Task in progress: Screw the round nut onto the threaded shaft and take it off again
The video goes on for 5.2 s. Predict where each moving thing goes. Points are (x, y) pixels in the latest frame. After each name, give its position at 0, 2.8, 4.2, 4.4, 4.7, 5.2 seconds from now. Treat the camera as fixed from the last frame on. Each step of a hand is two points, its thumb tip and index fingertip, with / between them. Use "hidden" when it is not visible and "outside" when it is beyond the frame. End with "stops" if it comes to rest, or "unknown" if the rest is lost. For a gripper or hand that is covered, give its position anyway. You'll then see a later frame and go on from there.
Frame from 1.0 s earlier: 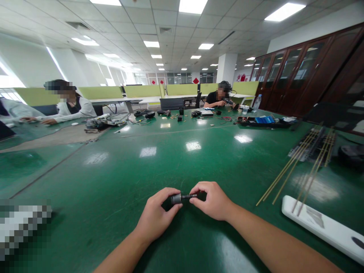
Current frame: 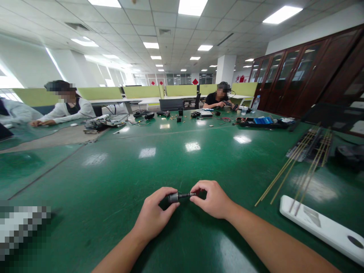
threaded shaft with silver cylindrical body: (175, 197) hidden hidden (145, 217) (183, 201) (181, 205)
small dark round nut: (193, 195) hidden hidden hidden (190, 198) (191, 203)
right hand: (193, 197)/(192, 196) (198, 223)/(186, 214) (197, 231)/(184, 216) (193, 220)/(186, 204) (197, 207)/(189, 190) (193, 210)/(188, 198)

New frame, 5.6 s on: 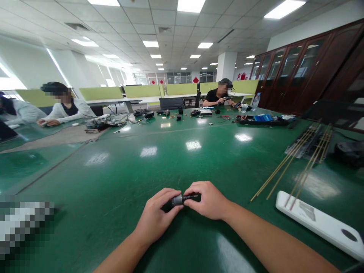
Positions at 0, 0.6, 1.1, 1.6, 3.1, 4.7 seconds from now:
threaded shaft with silver cylindrical body: (178, 200) (177, 200) (177, 200) (176, 199) (174, 197) (161, 186)
small dark round nut: (187, 197) (188, 197) (189, 196) (190, 195) (192, 193) (200, 182)
left hand: (180, 205)/(182, 195) (179, 204)/(182, 194) (180, 204)/(181, 194) (179, 204)/(181, 194) (176, 202)/(178, 192) (166, 190)/(162, 181)
right hand: (187, 203)/(184, 198) (187, 202)/(185, 198) (188, 200)/(186, 197) (188, 200)/(186, 197) (189, 197)/(188, 195) (195, 186)/(195, 185)

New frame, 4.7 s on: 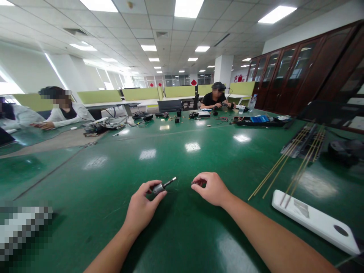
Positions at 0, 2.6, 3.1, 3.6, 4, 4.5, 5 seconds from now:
threaded shaft with silver cylindrical body: (160, 187) hidden hidden (137, 208) (175, 200) (175, 202) (175, 203)
small dark round nut: (198, 183) hidden hidden hidden (183, 197) (184, 199) (185, 200)
right hand: (193, 187)/(193, 186) (190, 228)/(180, 215) (191, 230)/(181, 216) (187, 212)/(183, 201) (191, 205)/(184, 185) (186, 205)/(182, 196) (184, 205)/(182, 201)

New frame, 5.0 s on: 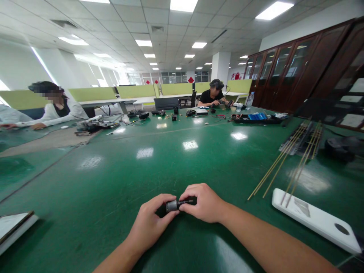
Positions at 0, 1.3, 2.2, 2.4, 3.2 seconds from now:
left hand: (175, 211)/(175, 200) (174, 210)/(174, 199) (172, 208)/(172, 197) (171, 208)/(171, 196) (170, 207)/(169, 195)
right hand: (182, 208)/(180, 203) (183, 207)/(181, 203) (184, 204)/(182, 201) (185, 203)/(183, 201) (186, 202)/(184, 200)

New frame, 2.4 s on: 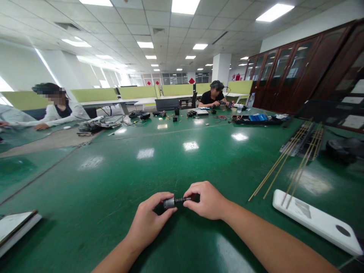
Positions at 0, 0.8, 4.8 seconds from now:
right hand: (186, 204)/(185, 201) (187, 202)/(186, 200) (193, 225)/(180, 212)

